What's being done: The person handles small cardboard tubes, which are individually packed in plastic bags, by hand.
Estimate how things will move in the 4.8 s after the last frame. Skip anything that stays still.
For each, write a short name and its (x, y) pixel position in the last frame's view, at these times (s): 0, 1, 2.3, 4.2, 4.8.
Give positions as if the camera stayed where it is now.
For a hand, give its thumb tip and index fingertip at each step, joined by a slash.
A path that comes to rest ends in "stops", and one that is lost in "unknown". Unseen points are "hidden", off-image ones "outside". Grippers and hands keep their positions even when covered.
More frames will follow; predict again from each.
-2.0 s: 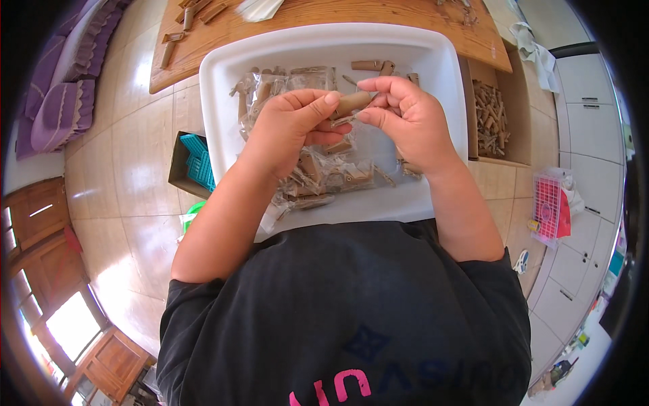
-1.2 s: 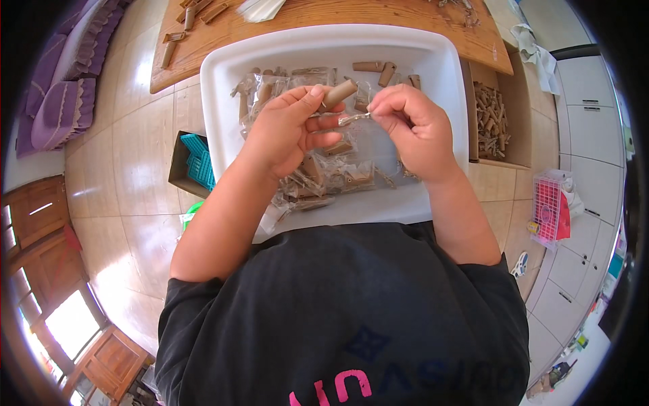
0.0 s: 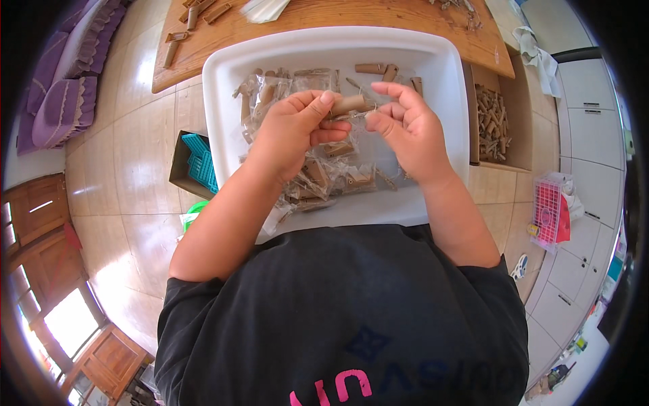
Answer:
small brown cardboard tube: (347, 105) (354, 119) (364, 104) (347, 112) (349, 122)
left hand: (325, 91)/(341, 98) (341, 97)/(349, 121) (216, 12)/(213, 10) (353, 121)/(352, 116) (351, 122)/(351, 115)
right hand: (370, 119)/(372, 104) (364, 123)/(361, 111) (381, 104)/(374, 100) (377, 107)/(375, 104) (362, 128)/(361, 112)

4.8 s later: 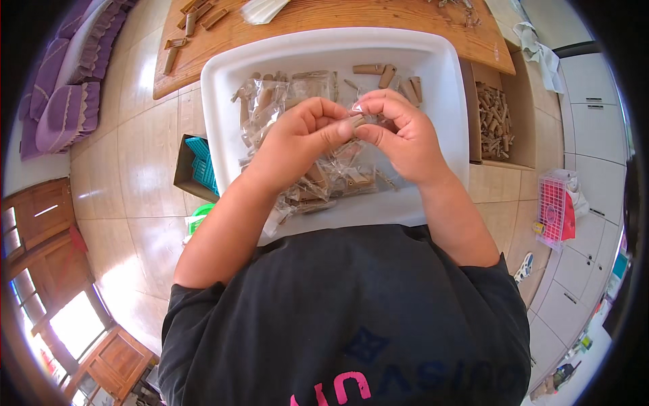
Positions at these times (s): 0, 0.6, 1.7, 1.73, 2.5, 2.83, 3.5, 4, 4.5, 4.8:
small brown cardboard tube: (347, 125) (345, 118) (353, 149) (353, 149) (348, 144) (343, 130) (346, 136) (340, 136) (330, 165) hidden
small brown cardboard tube: hidden hidden hidden hidden (401, 154) (401, 154) (401, 154) (401, 154) (401, 154) (384, 143)
small clear plastic bag: (345, 132) (342, 128) (353, 145) (353, 145) (354, 138) (347, 122) (349, 133) (341, 135) (332, 163) hidden
left hand: (348, 124)/(349, 117) (353, 127)/(350, 112) (353, 128)/(360, 121) (353, 130)/(360, 122) (348, 124)/(355, 116) (330, 105)/(337, 100) (332, 109)/(336, 104) (330, 116)/(330, 109) (319, 127)/(330, 113) (312, 123)/(323, 120)
right hand: (360, 130)/(358, 114) (358, 123)/(361, 109) (358, 113)/(363, 111) (359, 113)/(365, 112) (395, 88)/(393, 94) (388, 94)/(383, 95) (373, 104)/(371, 108) (361, 106)/(355, 113) (387, 119)/(388, 122) (397, 156)/(410, 153)

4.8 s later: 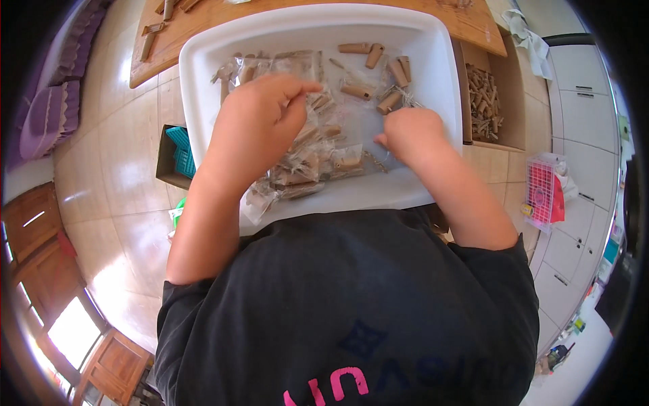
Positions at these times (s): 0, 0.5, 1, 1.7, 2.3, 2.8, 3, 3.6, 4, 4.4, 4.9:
small brown cardboard tube: (374, 120) (342, 100) (328, 77) (342, 79) (342, 80) (350, 69) (378, 53) (356, 73) (343, 98) (327, 102) (326, 111)
small clear plastic bag: hidden hidden hidden hidden outside outside (297, 38) (320, 84) (325, 102) (322, 107) (328, 107)
left hand: (297, 100)/(308, 97) (329, 113)/(335, 88) (316, 85)/(309, 64) (306, 64)/(293, 47) outside/(217, 2) (208, 3)/(206, 1) (282, 56)/(278, 59) (315, 97)/(307, 94) (339, 115)/(333, 104) (336, 98)/(336, 95) (327, 86)/(334, 86)
right hand: (386, 135)/(399, 132) (360, 99)/(357, 102) (371, 84)/(365, 73) (357, 84)/(354, 69) (359, 84)/(354, 72) (367, 77)/(365, 63) (390, 66)/(392, 47) (376, 78)/(375, 60) (360, 98)/(354, 84) (351, 98)/(347, 88) (346, 98)/(340, 77)

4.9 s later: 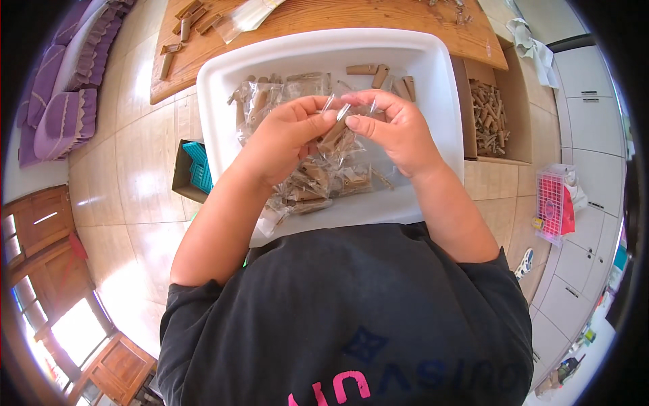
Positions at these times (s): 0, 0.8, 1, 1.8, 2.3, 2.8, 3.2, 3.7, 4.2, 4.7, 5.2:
small brown cardboard tube: (334, 133) (334, 129) (332, 126) (346, 149) (335, 121) (327, 124) (326, 126) (335, 132) (337, 130) (334, 132) (312, 147)
small clear plastic bag: (336, 130) (337, 125) (336, 122) (347, 145) (339, 117) (331, 119) (332, 125) (338, 130) (339, 128) (335, 130) (314, 147)
left hand: (334, 109)/(341, 109) (338, 113)/(340, 95) (329, 102)/(339, 96) (352, 128)/(356, 125) (322, 98)/(330, 93) (312, 96)/(324, 91) (316, 99)/(329, 98) (320, 98)/(328, 93) (325, 102)/(332, 97) (317, 105)/(324, 103) (307, 118)/(321, 114)
right hand: (352, 121)/(347, 100) (352, 111)/(347, 110) (364, 102)/(358, 101) (356, 105)/(362, 108) (377, 88)/(371, 90) (370, 96)/(365, 96) (353, 102)/(351, 103) (359, 103)/(356, 107) (362, 103)/(361, 107) (357, 100)/(354, 113) (456, 71)/(441, 79)

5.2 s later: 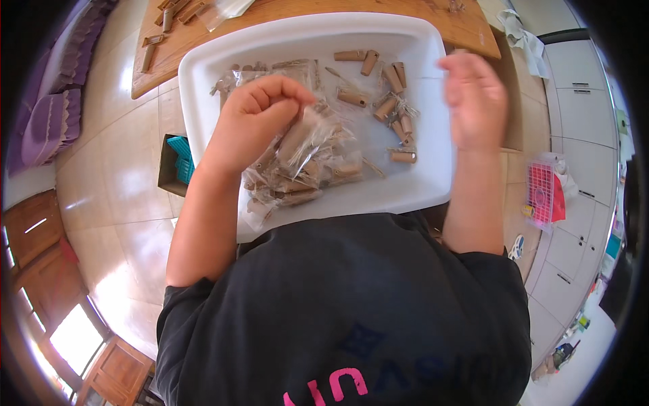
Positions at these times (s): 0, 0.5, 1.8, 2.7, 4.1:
small brown cardboard tube: (349, 56) (349, 56) (328, 88) (305, 80) (353, 68)
left hand: (295, 105)/(310, 101) (306, 131)/(333, 131) (325, 88)/(327, 77) (311, 86)/(315, 73) (254, 37)/(254, 40)
right hand: (452, 58)/(435, 66) (461, 84)/(461, 62) (325, 97)/(333, 86) (366, 83)/(364, 77) (368, 80)/(368, 65)

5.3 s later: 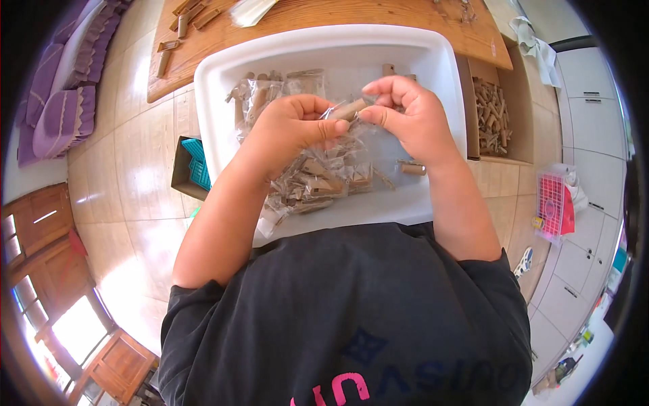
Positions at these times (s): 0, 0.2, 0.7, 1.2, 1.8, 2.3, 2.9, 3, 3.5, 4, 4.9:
small brown cardboard tube: (348, 110) (344, 106) (337, 113) (339, 125) (343, 141) (339, 133) (337, 119) (336, 118) (336, 117) (340, 124) (334, 156)
small clear plastic bag: (333, 120) (333, 117) (334, 123) (340, 123) (355, 131) (343, 127) (343, 112) (342, 110) (340, 110) (341, 121) (338, 154)
left hand: (344, 127)/(341, 115) (344, 118)/(341, 110) (349, 122)/(345, 112) (337, 103)/(344, 105) (347, 120)/(347, 118) (338, 108)/(346, 99) (326, 97)/(332, 90) (324, 93)/(329, 88) (321, 93)/(325, 88) (319, 94)/(329, 87) (330, 124)/(338, 115)
right hand: (367, 110)/(367, 102) (365, 107)/(367, 101) (357, 108)/(353, 105) (361, 101)/(361, 95) (382, 87)/(378, 89) (355, 101)/(361, 92) (416, 67)/(414, 68) (392, 81)/(388, 81) (369, 89)/(365, 92) (366, 93)/(364, 96) (435, 58)/(425, 62)

